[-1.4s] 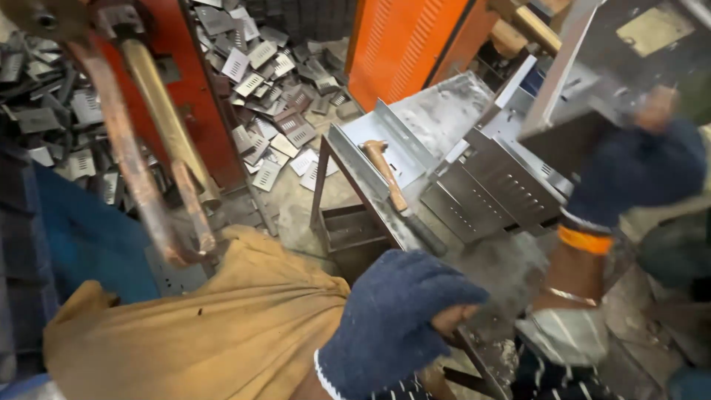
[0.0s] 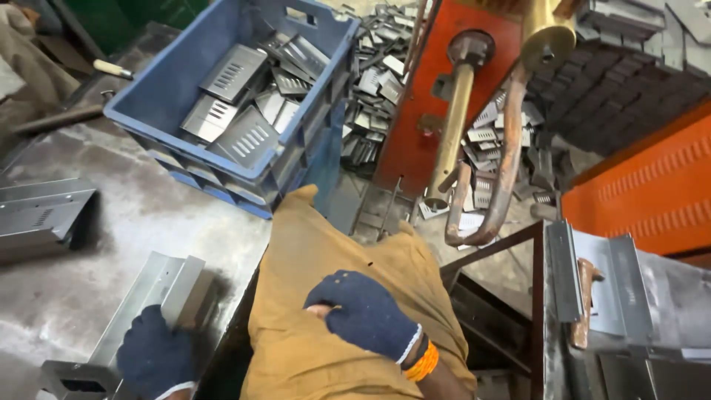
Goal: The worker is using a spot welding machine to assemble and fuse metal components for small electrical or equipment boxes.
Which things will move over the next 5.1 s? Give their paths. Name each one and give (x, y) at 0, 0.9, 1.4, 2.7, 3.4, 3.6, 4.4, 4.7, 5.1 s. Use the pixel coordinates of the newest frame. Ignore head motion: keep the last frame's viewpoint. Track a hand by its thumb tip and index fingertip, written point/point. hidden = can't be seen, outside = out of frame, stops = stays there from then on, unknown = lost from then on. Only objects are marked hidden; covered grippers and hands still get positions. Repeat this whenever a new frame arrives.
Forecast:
large folded sheet-metal chassis: (144, 317) (346, 162) (386, 157) (501, 238) (503, 235) (512, 214) (525, 181) (527, 180) (527, 186)
small vented metal end panel: (244, 139) (247, 133) (221, 78) (412, 262) (418, 238) (427, 218) (439, 179) stops
left hand: (183, 329)/(150, 309) (236, 143)/(231, 136) (217, 108)/(203, 73) (394, 235)/(414, 246) (435, 266)/(410, 214) (459, 266)/(419, 193) (461, 224)/(428, 162) stops
right hand: (313, 311)/(314, 306) (350, 222)/(378, 221) (369, 233)/(393, 219) (491, 287)/(496, 267) (497, 280)/(499, 260) (507, 258)/(502, 239) (512, 219)/(512, 201) (512, 217)/(515, 199) (517, 221)/(521, 200)

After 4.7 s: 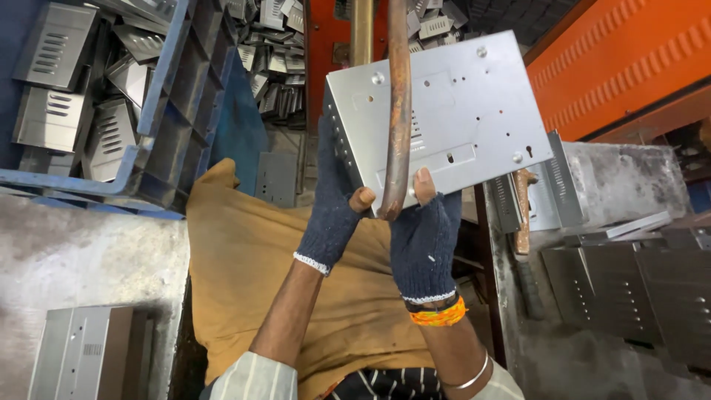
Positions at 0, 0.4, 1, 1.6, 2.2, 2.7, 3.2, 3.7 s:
large folded sheet-metal chassis: (438, 122) (439, 130) (433, 170) (445, 145) (444, 139) (449, 130) (440, 133) (422, 122)
small vented metal end panel: (341, 142) (342, 150) (387, 261) (412, 241) (416, 238) hidden hidden hidden
left hand: (374, 196)/(327, 118) (373, 195)/(329, 120) (328, 223)/(338, 175) (356, 212)/(374, 177) (357, 206)/(371, 186) (355, 207)/(368, 192) (386, 232)/(374, 185) (393, 230)/(365, 182)
right hand: (427, 175)/(430, 146) (431, 181)/(435, 148) (462, 209)/(455, 170) (466, 185)/(471, 151) (476, 181)/(478, 139) (473, 181)/(481, 128) (483, 164)/(467, 132) (472, 142)/(455, 114)

